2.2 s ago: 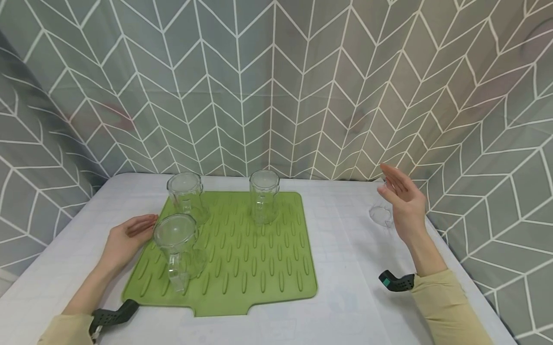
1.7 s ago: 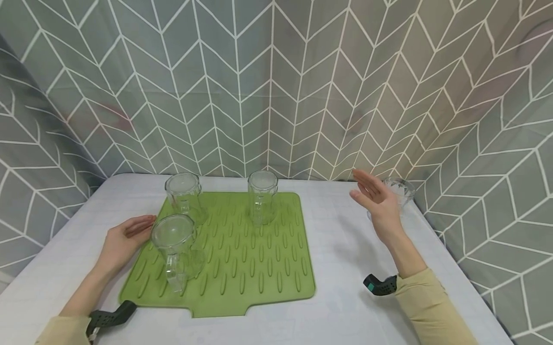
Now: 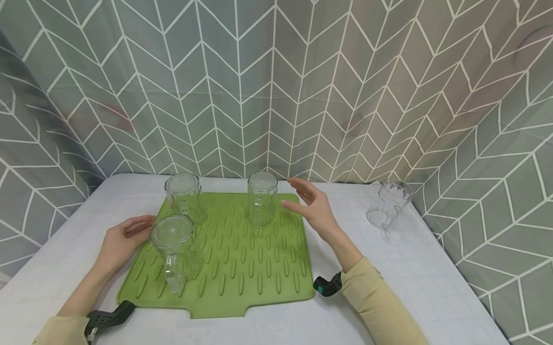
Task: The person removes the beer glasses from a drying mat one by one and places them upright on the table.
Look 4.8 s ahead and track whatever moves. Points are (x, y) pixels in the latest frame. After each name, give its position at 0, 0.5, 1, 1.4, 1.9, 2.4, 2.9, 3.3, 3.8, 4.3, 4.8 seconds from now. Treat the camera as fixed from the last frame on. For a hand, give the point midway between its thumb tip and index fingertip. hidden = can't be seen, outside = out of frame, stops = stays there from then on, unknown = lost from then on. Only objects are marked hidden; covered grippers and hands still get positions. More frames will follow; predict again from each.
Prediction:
right hand: (285, 191) (272, 187) (264, 186) (262, 187) (263, 189) (263, 189) (264, 189) (267, 189) (272, 189) (273, 189) (278, 190)

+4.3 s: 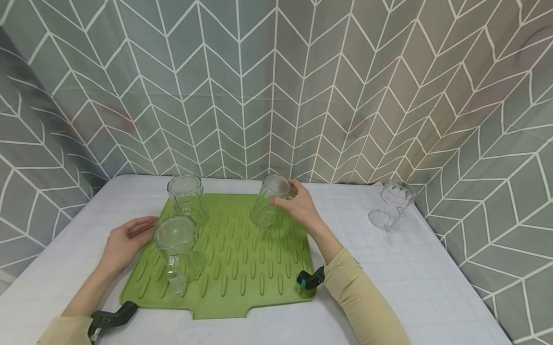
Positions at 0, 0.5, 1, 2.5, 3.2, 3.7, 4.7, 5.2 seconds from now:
clear glass beer mug: (270, 201) (274, 202) (278, 202) (286, 205) (289, 206) (291, 206) stops
right hand: (275, 190) (279, 191) (284, 193) (299, 201) (303, 202) (308, 204) (312, 210) (313, 210)

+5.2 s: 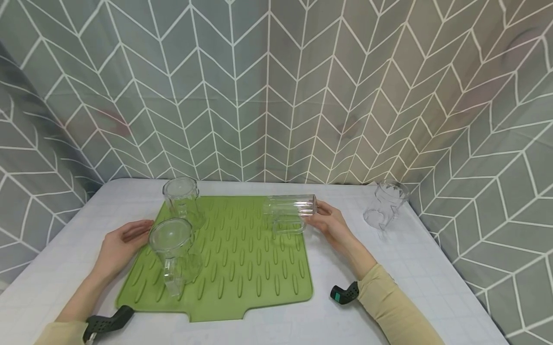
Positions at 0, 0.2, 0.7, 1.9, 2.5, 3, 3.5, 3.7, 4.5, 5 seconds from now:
clear glass beer mug: (289, 209) (290, 208) (290, 204) (289, 200) stops

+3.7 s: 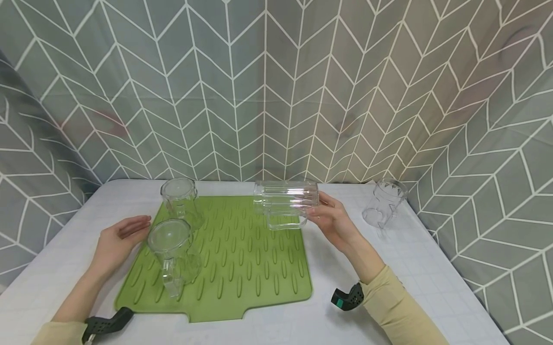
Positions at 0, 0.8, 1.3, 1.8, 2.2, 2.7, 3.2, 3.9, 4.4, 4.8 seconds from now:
left hand: (141, 224) (141, 211) (149, 203) (151, 201) (161, 203) (180, 204) (197, 204) (234, 213) (247, 217) (249, 215)

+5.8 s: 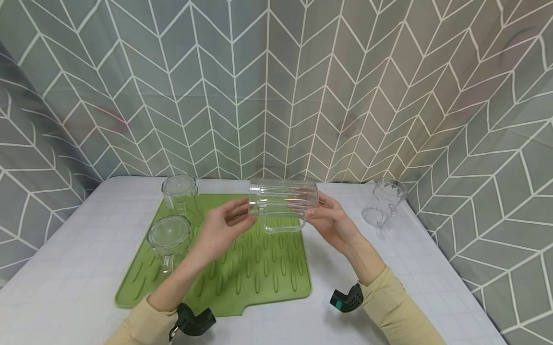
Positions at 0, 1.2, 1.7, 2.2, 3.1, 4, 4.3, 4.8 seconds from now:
clear glass beer mug: (283, 197) (283, 196) (282, 197) (279, 199) (275, 204) (279, 212) (281, 214) (283, 217)
left hand: (249, 210) (246, 204) (245, 202) (245, 201) (250, 206) (258, 212) stops
right hand: (300, 203) (298, 202) (296, 204) (292, 209) (283, 217) (281, 220) stops

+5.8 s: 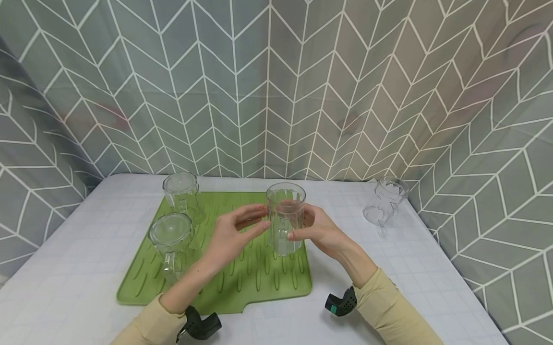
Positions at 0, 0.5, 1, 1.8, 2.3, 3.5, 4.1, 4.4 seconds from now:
clear glass beer mug: (286, 218) (286, 219) (287, 218) (291, 217) (297, 212) (304, 209) (311, 207) (315, 205)
left hand: (265, 217) (265, 217) (255, 207) (175, 172) (139, 175) (147, 206) stops
right hand: (281, 220) (281, 221) (283, 220) (288, 219) (294, 215) (301, 213) (309, 208) (313, 207)

